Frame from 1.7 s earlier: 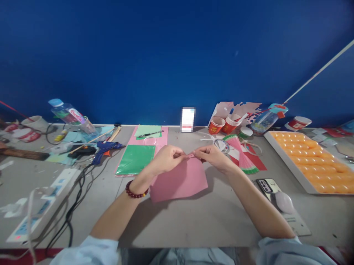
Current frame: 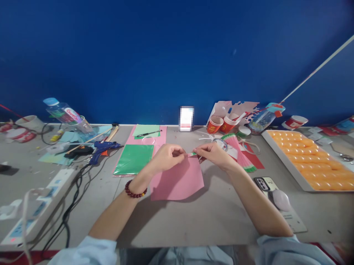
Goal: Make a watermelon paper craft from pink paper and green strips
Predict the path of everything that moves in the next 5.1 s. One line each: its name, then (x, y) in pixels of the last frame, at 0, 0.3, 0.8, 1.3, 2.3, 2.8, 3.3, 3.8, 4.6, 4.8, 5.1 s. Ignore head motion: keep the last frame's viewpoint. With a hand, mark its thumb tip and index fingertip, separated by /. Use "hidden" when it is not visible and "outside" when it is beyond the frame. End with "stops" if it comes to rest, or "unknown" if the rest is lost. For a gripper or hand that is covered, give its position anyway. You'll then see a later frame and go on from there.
pink paper sheet with green strips: (178, 179) (178, 180) (178, 182) (177, 181) (178, 180) (178, 182) (182, 176) (183, 177) (185, 172) (187, 167) (186, 163)
left hand: (186, 157)/(186, 161) (190, 155)/(189, 160) (188, 155)/(189, 159) (187, 156)/(189, 160) (189, 156)/(189, 159) (190, 155)/(190, 159) (190, 156)/(187, 157) (189, 155)/(186, 160) (183, 155)/(182, 158) (176, 153)/(177, 152) (171, 152)/(171, 151)
right hand: (193, 150)/(192, 157) (193, 153)/(192, 157) (192, 153)/(191, 155) (197, 153)/(196, 153) (196, 146)/(191, 144) (194, 148)/(192, 151) (195, 149)/(195, 152) (194, 150)/(193, 154) (197, 145)/(198, 149) (199, 143)/(200, 146) (203, 143)/(203, 144)

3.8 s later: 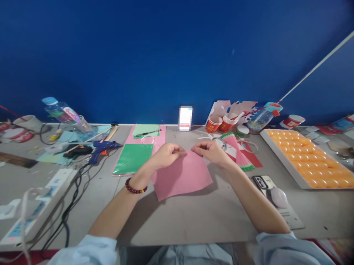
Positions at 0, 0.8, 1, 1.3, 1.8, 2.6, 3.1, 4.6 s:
pink paper sheet with green strips: (183, 175) (184, 170) (186, 165) (186, 162) (187, 159) (186, 178) (185, 173) (184, 176)
left hand: (188, 153)/(185, 158) (182, 154)/(182, 157) (175, 152)/(177, 151) (170, 151)/(170, 150) (172, 149)/(173, 148) (183, 153)/(183, 159) (187, 154)/(185, 160) (186, 154)/(180, 160)
right hand: (192, 149)/(192, 153) (196, 144)/(197, 148) (198, 142)/(199, 145) (202, 142)/(202, 143) (204, 140)/(204, 142) (203, 146)/(203, 148) (199, 149)/(199, 152) (197, 150)/(198, 153)

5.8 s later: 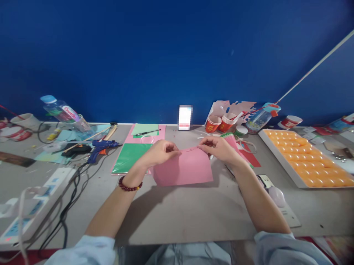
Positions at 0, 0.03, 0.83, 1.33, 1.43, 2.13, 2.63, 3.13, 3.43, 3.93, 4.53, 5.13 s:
pink paper sheet with green strips: (184, 167) (184, 167) (185, 175) (182, 171) (180, 171) (178, 171) (178, 173) (184, 168) (183, 169) (183, 169) (191, 174) (197, 174)
left hand: (181, 153)/(177, 158) (181, 153)/(177, 158) (186, 156)/(182, 164) (183, 156)/(181, 161) (184, 156)/(181, 162) (184, 156)/(180, 162) (179, 157)/(179, 165) (184, 157)/(178, 165) (185, 156)/(178, 164) (186, 157)/(183, 162) (185, 152)/(181, 158) (180, 152)/(177, 154)
right hand: (199, 146)/(200, 149) (199, 146)/(200, 149) (197, 152)/(195, 155) (196, 151)/(195, 154) (194, 153)/(192, 154) (193, 153)/(191, 159) (193, 155)/(192, 160) (195, 151)/(196, 158) (192, 152)/(192, 155) (193, 152)/(193, 159) (194, 151)/(192, 155) (198, 149)/(196, 153)

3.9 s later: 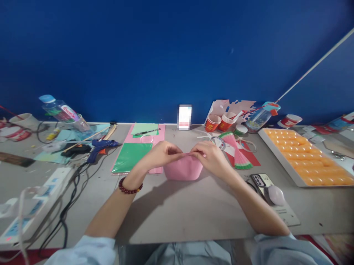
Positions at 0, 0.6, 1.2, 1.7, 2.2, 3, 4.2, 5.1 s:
pink paper sheet with green strips: (183, 168) (191, 173) (197, 173) (188, 167) (181, 170) (192, 174) stops
left hand: (186, 156)/(183, 162) (184, 151)/(181, 158) (179, 152)/(176, 153) (171, 148)/(169, 150) (167, 153)/(166, 152) (168, 162)/(168, 162) (193, 176)/(192, 164) (189, 171)/(190, 161)
right hand: (193, 152)/(192, 158) (193, 150)/(192, 154) (197, 149)/(196, 152) (200, 150)/(198, 153) (203, 154)/(202, 156) (205, 155)/(204, 157) (198, 167)/(192, 158) (198, 168)/(194, 159)

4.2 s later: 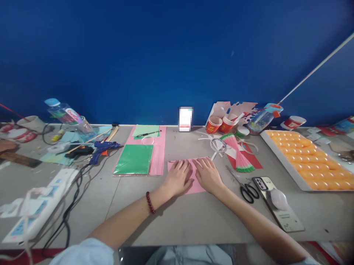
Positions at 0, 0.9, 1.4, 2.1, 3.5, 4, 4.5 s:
left hand: (193, 179)/(192, 166) (189, 173)/(191, 163) (188, 175)/(188, 163) (188, 175)/(188, 164) (179, 177)/(180, 163) (177, 177)/(177, 164) (176, 177)/(175, 166)
right hand: (198, 170)/(192, 160) (198, 170)/(195, 161) (199, 169)/(199, 160) stops

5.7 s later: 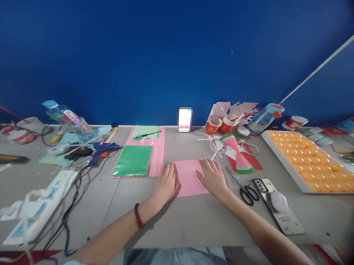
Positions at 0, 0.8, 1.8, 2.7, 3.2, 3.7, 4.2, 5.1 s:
pink paper sheet with green strips: (191, 177) (191, 178) (191, 178) (191, 178) (192, 178) (194, 183) (197, 192) (187, 159)
left hand: (175, 178)/(175, 166) (174, 179)/(175, 165) (175, 177)/(174, 163) (175, 176)/(176, 165) (167, 164)/(173, 164) (170, 166)/(175, 165) (174, 176)/(176, 175) (168, 172)/(174, 172)
right hand: (199, 170)/(199, 161) (199, 170)/(200, 161) (199, 170)/(199, 161) (199, 170)/(197, 161) (210, 160)/(203, 158) (210, 161)/(206, 162) (213, 165)/(208, 167) (215, 169)/(206, 167)

